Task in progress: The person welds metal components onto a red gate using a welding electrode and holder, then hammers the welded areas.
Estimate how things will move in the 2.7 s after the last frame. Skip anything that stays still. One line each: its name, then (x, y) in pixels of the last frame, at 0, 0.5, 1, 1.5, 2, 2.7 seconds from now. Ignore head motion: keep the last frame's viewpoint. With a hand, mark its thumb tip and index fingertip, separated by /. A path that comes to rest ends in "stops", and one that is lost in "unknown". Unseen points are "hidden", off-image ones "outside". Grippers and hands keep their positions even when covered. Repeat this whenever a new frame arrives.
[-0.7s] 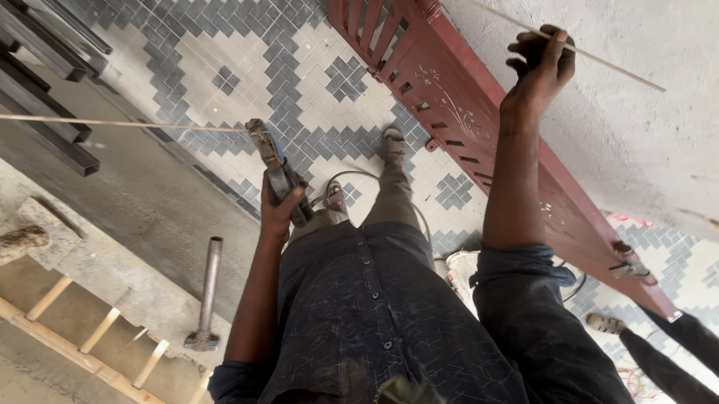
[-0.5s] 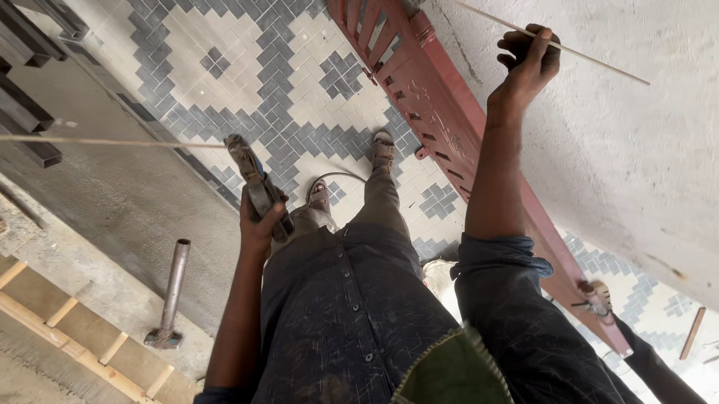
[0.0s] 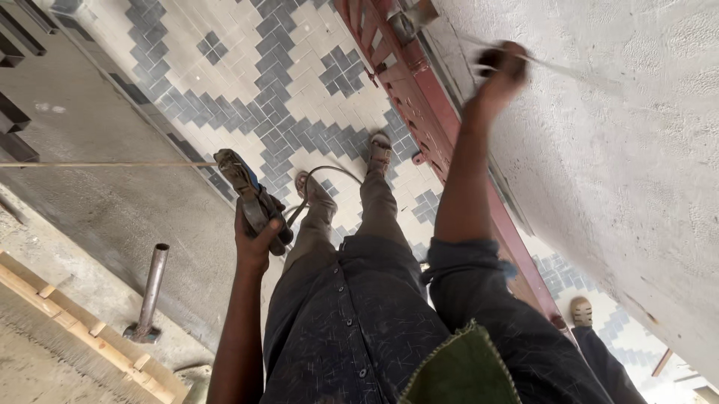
welding electrode holder with clamped rod: (253, 200) (250, 198) (255, 200) (261, 201) (267, 203) (269, 205)
thin loose welding rod: (532, 62) (529, 68) (544, 72) (525, 74) (530, 74) (535, 64)
left hand: (280, 220)/(263, 193) (280, 218)/(262, 192) (282, 223)/(268, 198) (289, 227)/(271, 196) (290, 227)/(275, 197) (294, 228)/(280, 199)
right hand: (528, 52)/(510, 47) (516, 56)/(496, 56) (543, 65)/(521, 60) (519, 64)/(502, 59) (511, 54)/(491, 50) (523, 48)/(501, 44)

